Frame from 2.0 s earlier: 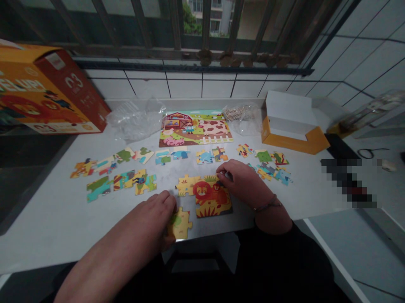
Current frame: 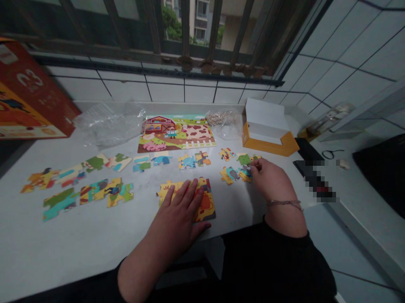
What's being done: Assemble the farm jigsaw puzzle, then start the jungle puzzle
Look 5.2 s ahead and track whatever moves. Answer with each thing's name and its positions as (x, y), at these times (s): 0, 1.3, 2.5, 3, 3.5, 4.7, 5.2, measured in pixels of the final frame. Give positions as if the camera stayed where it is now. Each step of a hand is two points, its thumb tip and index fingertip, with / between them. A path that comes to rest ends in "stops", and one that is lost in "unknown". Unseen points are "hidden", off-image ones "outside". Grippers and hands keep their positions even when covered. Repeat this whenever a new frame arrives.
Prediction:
tree trunk puzzle piece: (256, 160) (256, 160) (256, 160) (260, 162) (261, 160) (216, 176) (216, 173)
left hand: (202, 220)/(202, 191) (215, 229)/(209, 198) unknown
right hand: (255, 167)/(251, 168) (209, 172)/(207, 172) (262, 165)/(252, 160) (262, 164)/(268, 164) (258, 162)/(266, 159) (213, 167)/(208, 165) (217, 166)/(215, 160)

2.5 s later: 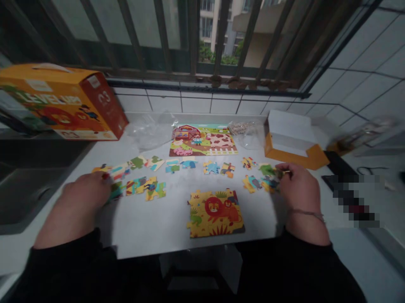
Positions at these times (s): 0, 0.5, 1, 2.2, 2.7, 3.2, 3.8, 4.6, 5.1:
tree trunk puzzle piece: (280, 173) (284, 172) (286, 170) (242, 181) (242, 178) (243, 176) (249, 176) (292, 172) (286, 171)
right hand: (287, 176)/(276, 170) (286, 174)/(293, 175) (281, 172)/(291, 170) (237, 173)/(233, 171) (241, 172)/(238, 166) (243, 170)/(241, 165) (247, 166)/(252, 171) (300, 167)/(295, 163) (294, 169)/(288, 165)

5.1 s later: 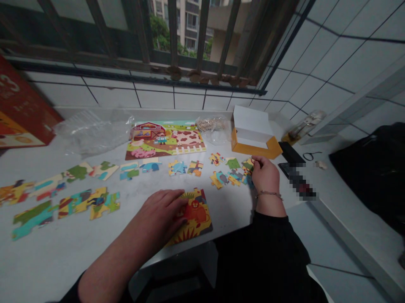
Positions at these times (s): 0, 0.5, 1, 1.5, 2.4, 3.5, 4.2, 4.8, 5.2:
tree trunk puzzle piece: (249, 165) (234, 167) (194, 183) (190, 183) stops
orange and grey animal puzzle piece: (195, 168) (195, 168) (195, 168) (195, 168) (207, 161) stops
left hand: (181, 215)/(187, 204) (181, 215)/(187, 204) (181, 216)/(187, 205) (181, 218)/(188, 206) (182, 219)/(188, 210) (201, 233)/(201, 196) (199, 234)/(200, 201) (196, 248)/(200, 204) (197, 246)/(202, 204)
right hand: (256, 162)/(251, 159) (240, 159)/(236, 157) (198, 175)/(191, 176) (194, 175)/(191, 181) (195, 184)/(194, 178) (269, 161)/(267, 155) (253, 160)/(251, 157) (248, 160)/(246, 158) (185, 172)/(184, 171)

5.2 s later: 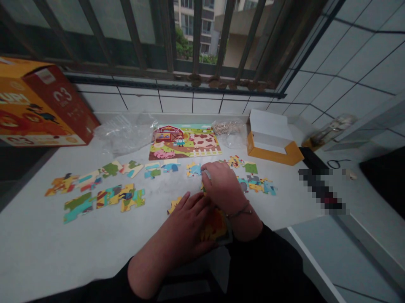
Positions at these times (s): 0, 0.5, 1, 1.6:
yellow puzzle piece with blue elephant: (194, 170) (180, 175) (161, 185) (161, 185)
left hand: (215, 246)/(220, 205) (212, 233)/(219, 204) (214, 243)/(219, 205) (212, 236)/(216, 210)
right hand: (204, 173)/(202, 172) (166, 192)/(180, 191) (241, 159)/(237, 161) (261, 166)/(258, 167)

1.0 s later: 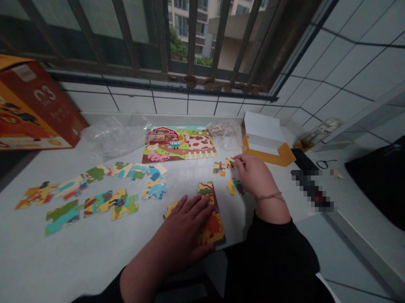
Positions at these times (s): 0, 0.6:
right hand: (237, 161)/(233, 163) (256, 168)/(252, 168)

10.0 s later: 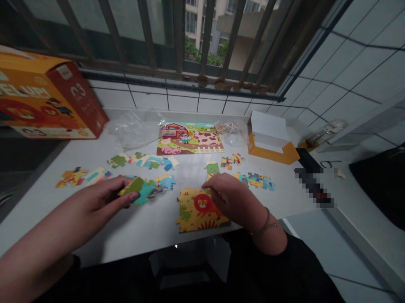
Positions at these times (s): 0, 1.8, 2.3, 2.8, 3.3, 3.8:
green and turquoise puzzle piece: (139, 191) (127, 221) (109, 222) (109, 222) hidden hidden
left hand: (136, 194)/(132, 193) (131, 208)/(127, 214) (114, 179)/(115, 177) (116, 174)/(118, 173) (131, 176)/(136, 171) (143, 181)/(142, 174)
right hand: (212, 192)/(202, 192) (252, 159)/(251, 162) (235, 158)/(235, 161) (234, 157)/(233, 160) (233, 158)/(233, 161) (232, 159)/(231, 162)

